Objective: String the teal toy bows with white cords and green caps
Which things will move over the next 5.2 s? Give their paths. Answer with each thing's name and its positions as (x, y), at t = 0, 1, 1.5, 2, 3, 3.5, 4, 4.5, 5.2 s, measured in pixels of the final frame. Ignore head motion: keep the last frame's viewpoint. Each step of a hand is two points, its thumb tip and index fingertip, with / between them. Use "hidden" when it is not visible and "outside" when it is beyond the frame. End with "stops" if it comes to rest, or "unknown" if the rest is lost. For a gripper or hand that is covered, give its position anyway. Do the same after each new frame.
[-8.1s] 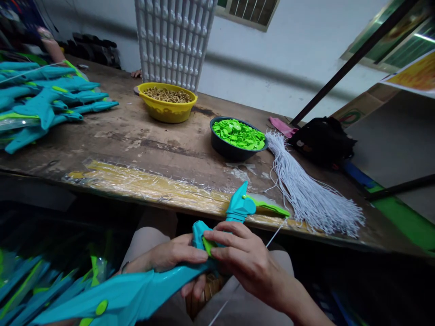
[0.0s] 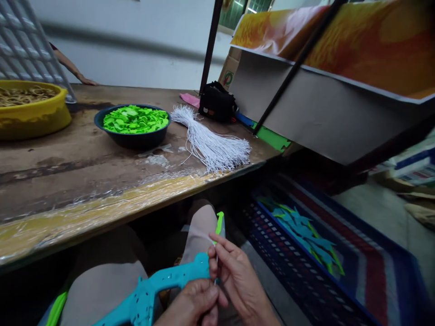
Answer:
teal toy bow with green limbs: (146, 294) (200, 272) (218, 215) (222, 217) hidden hidden outside outside outside
white cord: (217, 267) (240, 271) (232, 273) (236, 223) (183, 253) (163, 264) (77, 296) outside outside
left hand: (220, 282)/(223, 308) (226, 226)/(224, 213) (228, 219)/(229, 212) (227, 223)/(227, 211) unknown
right hand: (215, 244)/(209, 236) (237, 223)/(234, 231) (230, 214)/(224, 221) (233, 216)/(228, 223) unknown

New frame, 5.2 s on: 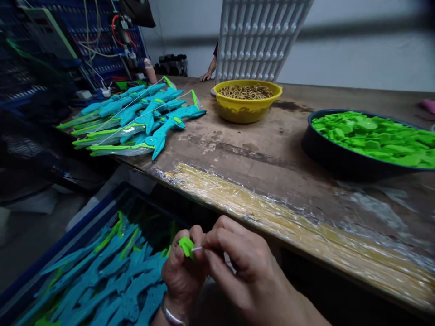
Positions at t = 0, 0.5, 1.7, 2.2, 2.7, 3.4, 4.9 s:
teal toy bow with green limbs: (187, 247) (191, 245) (201, 232) (227, 212) (239, 246) (248, 259) (253, 257)
white cord: (197, 249) (196, 246) (200, 237) hidden hidden (269, 245) (263, 227)
left hand: (182, 248)/(188, 259) (184, 240)/(189, 253) (195, 232)/(201, 243) (218, 226)/(222, 228) (241, 225)/(244, 221) (251, 218)/(250, 223) (262, 223)/(255, 221)
right hand: (209, 249)/(204, 266) (209, 243)/(207, 257) (214, 235)/(209, 252) (232, 226)/(222, 232) (240, 194)/(240, 213) (268, 225)/(258, 235) (274, 233)/(270, 241)

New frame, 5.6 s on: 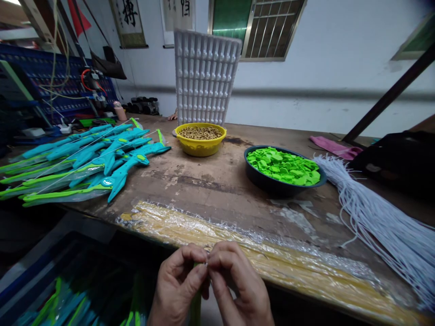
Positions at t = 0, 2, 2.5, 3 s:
white cord: (207, 263) hidden hidden (220, 293)
right hand: (218, 268)/(210, 276) (216, 273)/(206, 283) (225, 299)/(218, 301) (233, 299)/(231, 304)

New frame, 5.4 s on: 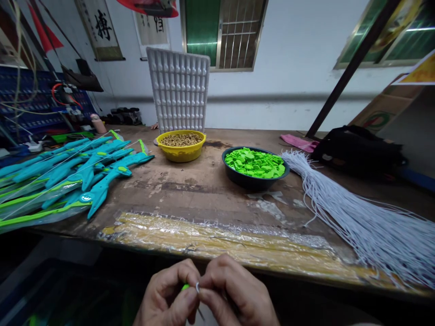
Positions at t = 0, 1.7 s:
teal toy bow with green limbs: (186, 289) (183, 307)
white cord: (198, 290) (209, 311)
left hand: (194, 286)/(193, 304) (194, 275)/(191, 296)
right hand: (203, 289)/(201, 299) (236, 309)/outside

